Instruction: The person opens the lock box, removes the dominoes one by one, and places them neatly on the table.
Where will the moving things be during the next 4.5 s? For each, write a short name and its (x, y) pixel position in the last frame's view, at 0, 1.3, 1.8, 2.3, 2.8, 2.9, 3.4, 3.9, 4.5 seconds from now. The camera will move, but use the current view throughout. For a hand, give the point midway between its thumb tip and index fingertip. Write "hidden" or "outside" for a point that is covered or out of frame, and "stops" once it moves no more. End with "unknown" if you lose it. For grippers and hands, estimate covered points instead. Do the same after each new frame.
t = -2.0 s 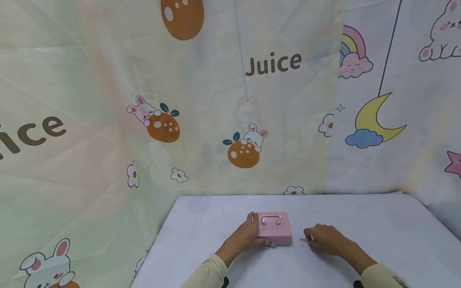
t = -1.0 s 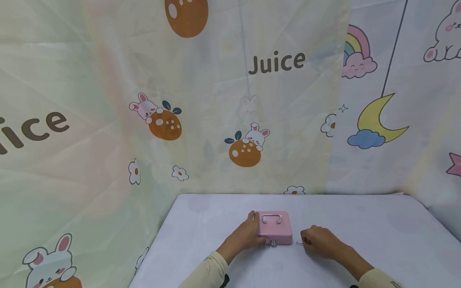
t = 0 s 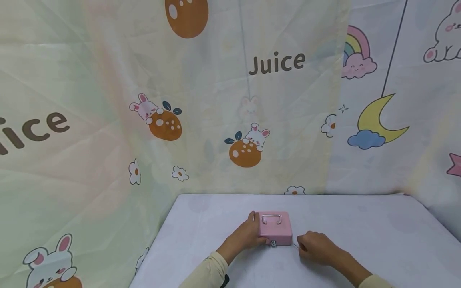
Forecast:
small silver keys on a ring: (298, 246) (289, 249) (286, 249) (282, 250) (279, 249) stops
right hand: (304, 254) (293, 257) (290, 259) (285, 257) stops

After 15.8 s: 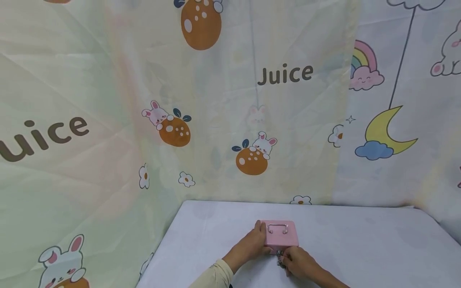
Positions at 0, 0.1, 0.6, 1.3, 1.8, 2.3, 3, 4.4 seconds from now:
right hand: (285, 266) (285, 266) (286, 267) (284, 267) (284, 267) (283, 266) (283, 267) (296, 264)

